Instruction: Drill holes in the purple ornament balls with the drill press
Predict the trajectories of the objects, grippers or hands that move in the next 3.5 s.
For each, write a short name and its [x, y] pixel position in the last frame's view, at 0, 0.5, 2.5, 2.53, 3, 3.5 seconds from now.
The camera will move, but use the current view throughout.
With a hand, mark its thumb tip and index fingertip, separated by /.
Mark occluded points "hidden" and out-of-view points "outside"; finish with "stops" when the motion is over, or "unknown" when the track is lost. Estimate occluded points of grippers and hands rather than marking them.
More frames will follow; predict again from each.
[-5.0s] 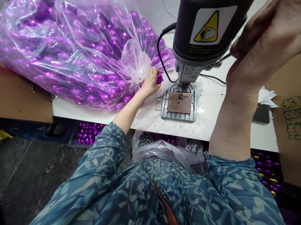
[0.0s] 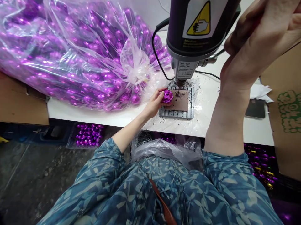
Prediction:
purple ornament ball: [167, 96] [173, 95] [178, 97] [178, 97] [173, 138] hidden
left hand: [165, 91]/[166, 89] [175, 95]/[169, 91] [180, 103]/[177, 92] [180, 103]/[177, 92] [178, 145]/[177, 135] [154, 75]/[158, 71]
right hand: outside/[243, 21] outside/[249, 32] unknown

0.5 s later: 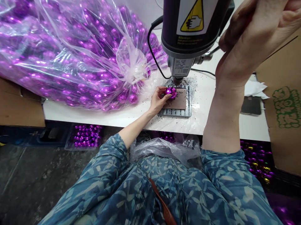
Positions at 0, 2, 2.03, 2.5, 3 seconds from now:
purple ornament ball: [171, 93] [176, 95] [176, 96] [171, 136] hidden
left hand: [172, 93]/[167, 89] [177, 102]/[175, 91] [177, 101]/[175, 91] [176, 143]/[175, 134] [152, 74]/[155, 70]

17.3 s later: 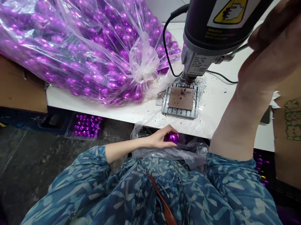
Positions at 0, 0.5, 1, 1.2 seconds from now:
left hand: [176, 150]/[178, 137] [174, 149]/[173, 146] [166, 69]/[168, 67] [172, 72]/[172, 65]

